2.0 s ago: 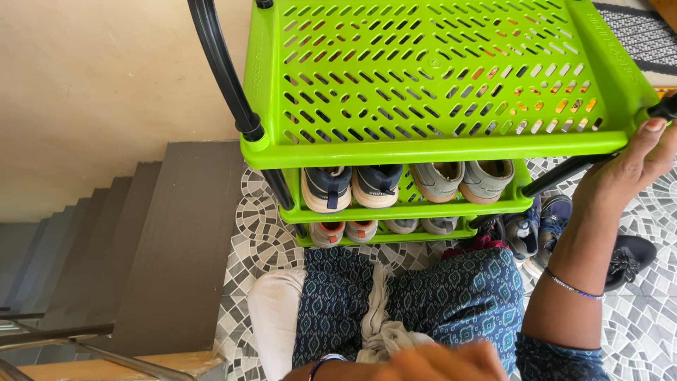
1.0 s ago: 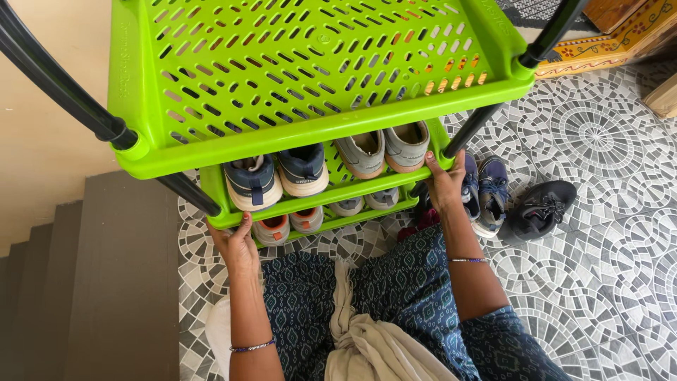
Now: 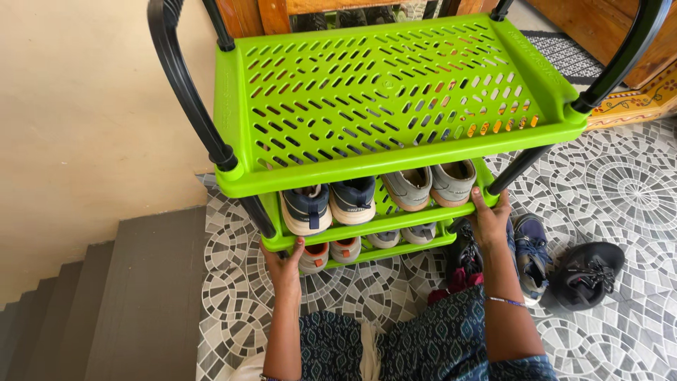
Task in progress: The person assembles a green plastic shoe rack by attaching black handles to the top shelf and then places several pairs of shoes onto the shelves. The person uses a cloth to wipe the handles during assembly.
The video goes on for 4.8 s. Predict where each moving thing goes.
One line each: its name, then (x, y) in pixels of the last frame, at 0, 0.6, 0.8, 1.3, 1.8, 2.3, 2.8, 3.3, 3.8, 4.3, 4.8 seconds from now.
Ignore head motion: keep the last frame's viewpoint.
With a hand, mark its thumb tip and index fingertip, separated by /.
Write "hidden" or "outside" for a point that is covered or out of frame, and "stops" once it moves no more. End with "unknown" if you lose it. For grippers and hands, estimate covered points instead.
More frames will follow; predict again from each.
green plastic shoe rack: (386, 148) (395, 153) (400, 153) (363, 146) stops
navy and grey sneaker: (531, 257) (531, 257) (531, 257) (531, 257) (531, 257) (531, 257) (531, 257) (548, 232) (542, 252) (545, 264) (584, 273)
left hand: (301, 240)/(269, 227) (341, 206)/(301, 164) (354, 230)/(314, 187) outside/(377, 309) (386, 321)/(382, 300) (438, 282)/(443, 291) (513, 298)/(516, 286) (506, 305)/(507, 280) (500, 313)/(509, 287) (504, 308)/(511, 297) (526, 323)/(539, 309)
right hand: (474, 191)/(485, 180) (366, 208)/(385, 161) (380, 217)/(405, 173) (411, 258)/(433, 223) (430, 280)/(438, 253) (481, 295)/(483, 287) (514, 307)/(516, 297) (506, 284)/(527, 265) (509, 311)/(515, 297) (521, 318)/(522, 307) (552, 332)/(556, 325)

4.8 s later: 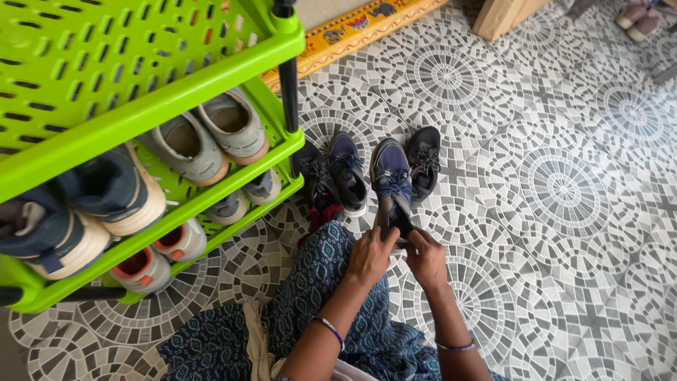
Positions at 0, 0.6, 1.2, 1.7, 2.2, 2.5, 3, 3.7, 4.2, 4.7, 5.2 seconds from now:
navy and grey sneaker: (392, 190) (367, 150) outside outside outside outside outside outside stops
left hand: (389, 245)/(394, 228) (372, 272)/(373, 260) (229, 122)/(176, 56) outside outside outside outside outside (107, 228)/(87, 206) (367, 199)/(354, 184) (375, 217)/(361, 188)
right hand: (409, 244)/(409, 237) (408, 259)/(405, 251) (296, 105)/(277, 63) (104, 120)/(32, 61) outside outside outside (56, 188)/outside (358, 130)/(362, 111) (390, 200)/(395, 189) (375, 214)/(374, 187)

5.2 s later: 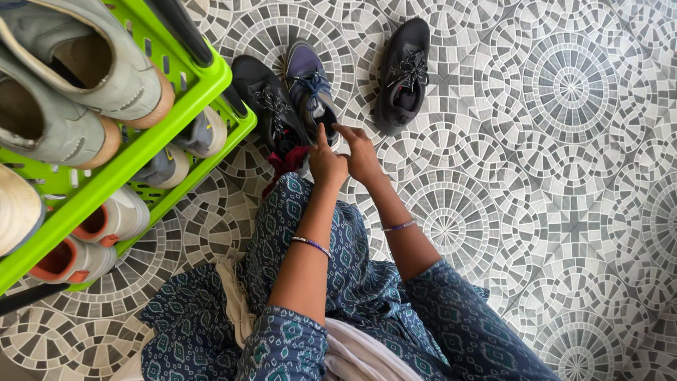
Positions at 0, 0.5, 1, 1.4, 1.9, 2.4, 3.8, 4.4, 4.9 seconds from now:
navy and grey sneaker: (311, 92) (324, 99) (332, 106) (341, 108) (339, 81) (258, 109) hidden hidden hidden
left hand: (341, 157)/(321, 123) (341, 161)/(338, 149) (344, 158)/(342, 153) (348, 157)/(349, 150) (352, 162)/(349, 154) (322, 215)/(321, 201) unknown
right hand: (340, 156)/(335, 124) (345, 161)/(344, 144) (355, 163)/(353, 152) (359, 163)/(361, 148) (361, 162)/(364, 147) (341, 200)/(342, 191) unknown

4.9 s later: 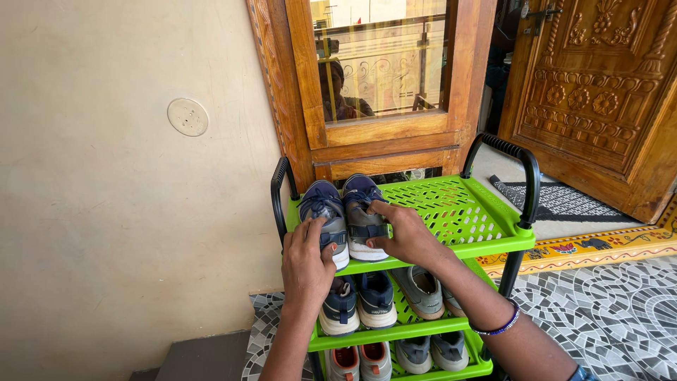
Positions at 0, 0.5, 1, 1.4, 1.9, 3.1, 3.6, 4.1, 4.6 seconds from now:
black lace-up shoe: (627, 372) (627, 372) (627, 372) (627, 372) (627, 372) (627, 372) (627, 372) (627, 372) outside
left hand: (331, 247)/(321, 222) (335, 249)/(318, 220) (325, 271)/(312, 262) (322, 274)/(304, 262) (315, 278)/(284, 259) (375, 328)/(358, 313) outside outside outside
right hand: (371, 242)/(371, 213) (375, 248)/(374, 207) (387, 259)/(393, 240) (386, 269)/(396, 242) (386, 267)/(397, 249) (530, 320)/(532, 313) outside outside outside

